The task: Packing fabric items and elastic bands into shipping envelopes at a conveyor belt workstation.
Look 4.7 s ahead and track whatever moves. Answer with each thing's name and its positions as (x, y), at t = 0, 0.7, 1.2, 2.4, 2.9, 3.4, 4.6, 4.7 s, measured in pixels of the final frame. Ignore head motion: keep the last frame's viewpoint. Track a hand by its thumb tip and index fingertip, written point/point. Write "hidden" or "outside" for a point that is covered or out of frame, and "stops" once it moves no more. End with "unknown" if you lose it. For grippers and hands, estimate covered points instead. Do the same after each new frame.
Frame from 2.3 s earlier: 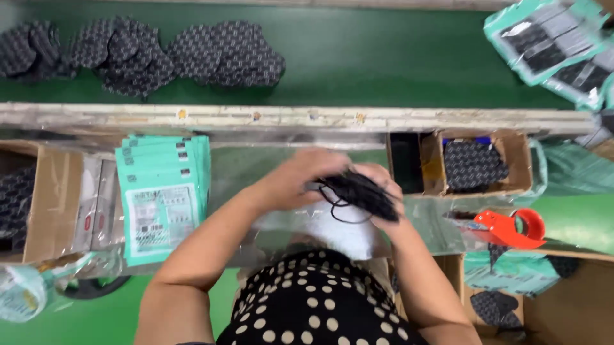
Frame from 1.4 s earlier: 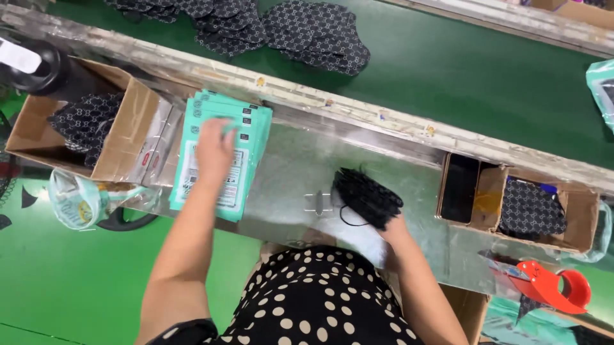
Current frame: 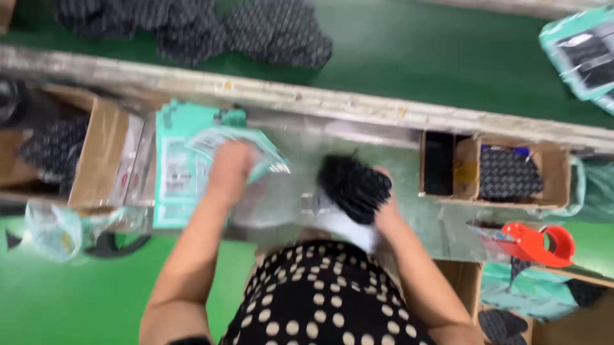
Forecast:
stack of black patterned fabric masks: (355, 188) (340, 194) (319, 201) (508, 127) (588, 102) stops
teal plastic packaging pouch: (240, 153) (321, 200) (321, 192) (491, 123) (587, 101) stops
stack of black patterned fabric masks: (278, 32) (278, 32) (278, 32) (278, 32) (380, 73) (355, 182) (346, 186) (352, 195)
left hand: (261, 162)/(251, 158) (323, 173)/(321, 169) (332, 164)/(323, 164) (352, 94)/(345, 73) (382, 97)/(399, 80) (336, 204)/(342, 149) (206, 145)/(194, 134) (205, 145)/(194, 136)
right hand: (359, 187)/(365, 172) (335, 210)/(333, 194) (334, 204)/(332, 196) (436, 169)/(431, 165) (403, 182)/(427, 161) (342, 208)/(380, 166) (347, 198)/(345, 188) (349, 198)/(352, 189)

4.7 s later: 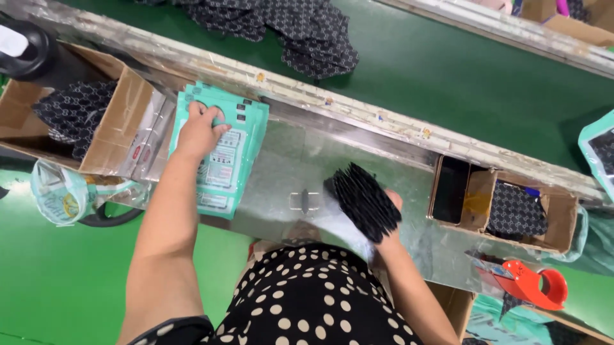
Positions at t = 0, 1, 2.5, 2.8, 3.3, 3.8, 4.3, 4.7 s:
stack of black patterned fabric masks: (365, 201) (374, 184) (345, 201) (351, 186) outside stops
teal plastic packaging pouch: (213, 153) (323, 161) (359, 202) (367, 192) outside stops
stack of black patterned fabric masks: (312, 36) (312, 36) (312, 36) (312, 36) (415, 43) (391, 183) (370, 200) (370, 196)
left hand: (227, 127)/(218, 116) (340, 194)/(338, 181) (350, 185)/(353, 182) (349, 155)/(350, 151) (416, 88)/(425, 56) (355, 204)/(373, 151) (343, 186)/(355, 164) (226, 141)/(223, 132)
right hand: (360, 204)/(363, 196) (341, 203)/(340, 191) (360, 198)/(363, 194) (391, 196)/(392, 193) (427, 195)/(425, 187) (374, 203)/(409, 167) (357, 207)/(376, 184) (368, 211)/(368, 199)

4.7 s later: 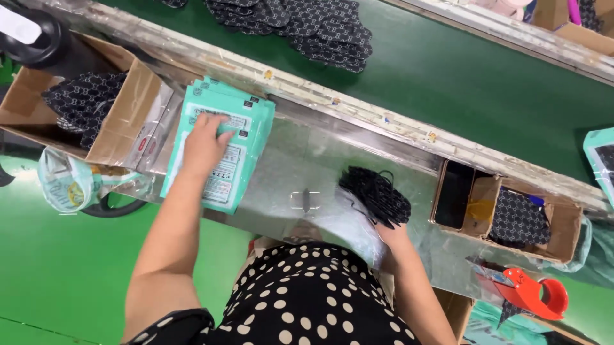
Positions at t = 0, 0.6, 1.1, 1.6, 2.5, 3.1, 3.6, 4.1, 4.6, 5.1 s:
stack of black patterned fabric masks: (376, 196) (375, 196) (404, 183) (342, 212) (364, 191) (374, 207) (389, 170) outside stops
teal plastic packaging pouch: (208, 165) (214, 161) (326, 155) (321, 221) (361, 185) (382, 207) (407, 172) outside stops
stack of black patterned fabric masks: (328, 32) (328, 32) (328, 32) (328, 32) (328, 32) (328, 32) (328, 32) (360, 63) (380, 186) (369, 198)
left hand: (235, 134)/(232, 125) (236, 141)/(227, 136) (328, 202)/(337, 197) (342, 181)/(342, 177) (350, 172)/(348, 166) (358, 197)/(356, 191) (351, 133)/(350, 122) (353, 91)/(366, 82) (347, 217)/(360, 158) (346, 226)/(361, 164)
right hand: (373, 211)/(373, 199) (375, 211)/(375, 197) (367, 195)/(371, 184) (336, 229)/(333, 215) (359, 215)/(361, 199) (359, 199)/(361, 194) (428, 192)/(427, 191) (422, 195)/(443, 179) (359, 217)/(392, 181) (348, 217)/(351, 195)

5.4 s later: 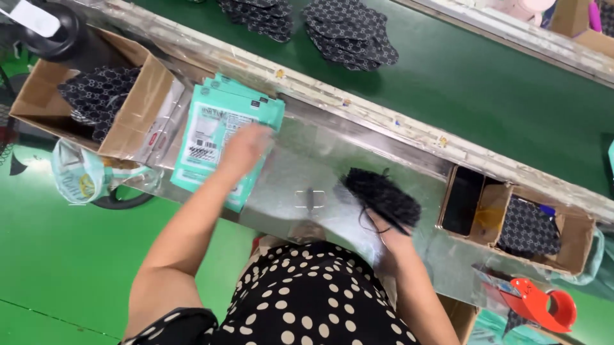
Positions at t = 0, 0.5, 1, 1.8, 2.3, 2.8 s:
stack of black patterned fabric masks: (382, 198) (379, 197) (385, 193) (338, 205) (356, 209) (363, 205)
teal plastic packaging pouch: (223, 140) (228, 134) (329, 166) (338, 202) (346, 203) (353, 200)
left hand: (275, 150)/(277, 136) (253, 116)/(246, 112) (341, 198)/(354, 196) (358, 188)/(359, 187) (361, 197)/(360, 191) (361, 192)/(362, 186)
right hand: (367, 212)/(372, 198) (370, 210)/(373, 197) (362, 203)/(361, 198) (338, 217)/(337, 202) (361, 201)/(359, 194) (362, 199)/(363, 193)

